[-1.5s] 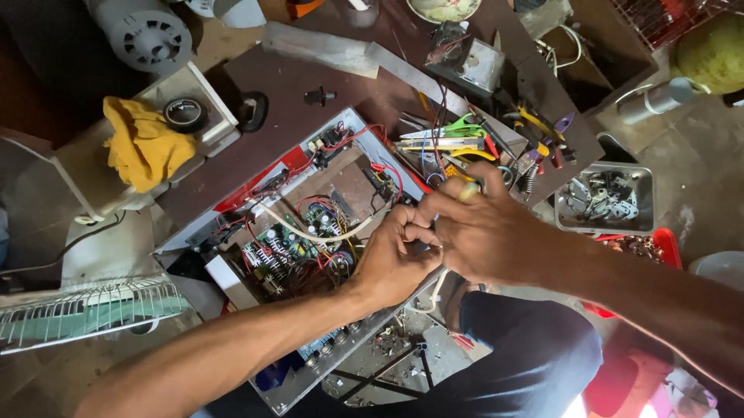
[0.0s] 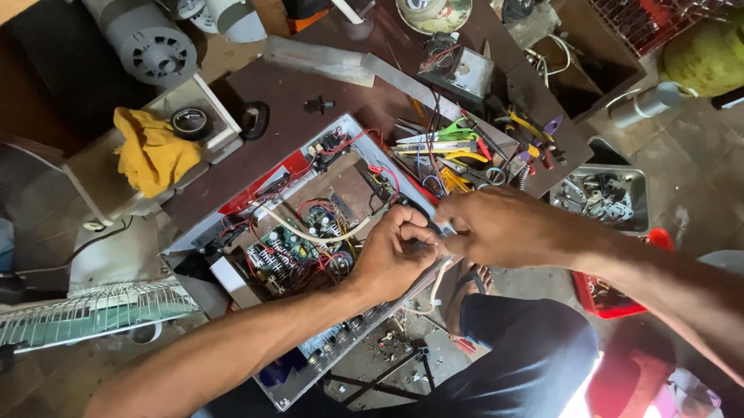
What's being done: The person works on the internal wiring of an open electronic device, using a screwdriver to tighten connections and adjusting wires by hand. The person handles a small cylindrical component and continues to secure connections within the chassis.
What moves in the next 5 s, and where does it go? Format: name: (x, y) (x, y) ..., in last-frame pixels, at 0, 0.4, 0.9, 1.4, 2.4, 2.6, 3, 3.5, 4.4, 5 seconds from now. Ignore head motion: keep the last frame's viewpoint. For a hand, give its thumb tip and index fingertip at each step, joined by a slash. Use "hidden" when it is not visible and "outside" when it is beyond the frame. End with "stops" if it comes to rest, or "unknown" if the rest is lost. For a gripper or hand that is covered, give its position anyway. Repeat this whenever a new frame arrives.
left hand: (437, 251)/(427, 228) (433, 251)/(426, 229) (436, 252)/(427, 228) (434, 252)/(424, 230) (431, 251)/(421, 228) (429, 254)/(421, 229) (433, 254)/(424, 230) (415, 264)/(425, 246) (418, 238)/(427, 240) (407, 244)/(426, 246)
right hand: (446, 244)/(441, 237) (472, 243)/(448, 242) (442, 240)/(439, 242) (457, 244)/(450, 239) (476, 239)/(453, 242) (471, 239)/(455, 243) (444, 251)/(450, 247) (448, 254)/(450, 247) (453, 249)/(455, 251) (442, 252)/(452, 246)

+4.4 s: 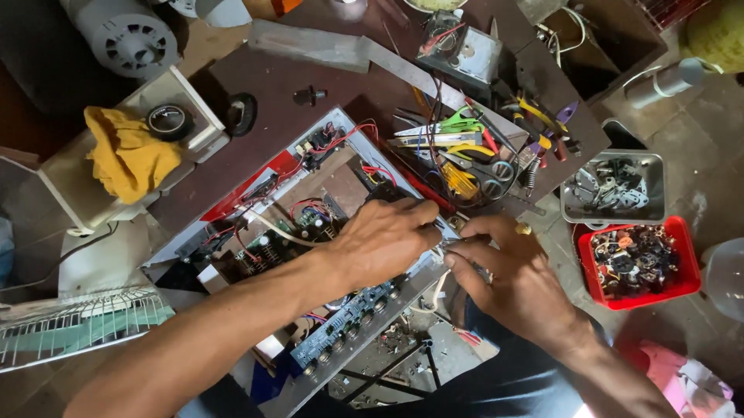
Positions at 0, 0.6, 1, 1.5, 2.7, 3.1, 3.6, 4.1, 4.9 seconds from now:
thin black wire: (442, 246) (443, 245) (441, 243) (441, 243) (439, 242) (439, 245) (441, 241) (442, 245) (427, 234)
left hand: (415, 243)/(425, 245) (404, 249)/(424, 251) (411, 254)/(421, 244) (408, 248)/(421, 241) (407, 244)/(422, 243) (386, 248)/(426, 246) (393, 243)/(435, 251) (415, 252)/(417, 247) (422, 217)/(431, 222)
right hand: (453, 256)/(455, 257) (441, 259)/(451, 253) (440, 256)/(447, 251) (447, 258)/(449, 248) (440, 259)/(446, 253) (446, 257)/(446, 245) (442, 256)/(447, 248) (446, 258)/(447, 253) (450, 244)/(451, 231)

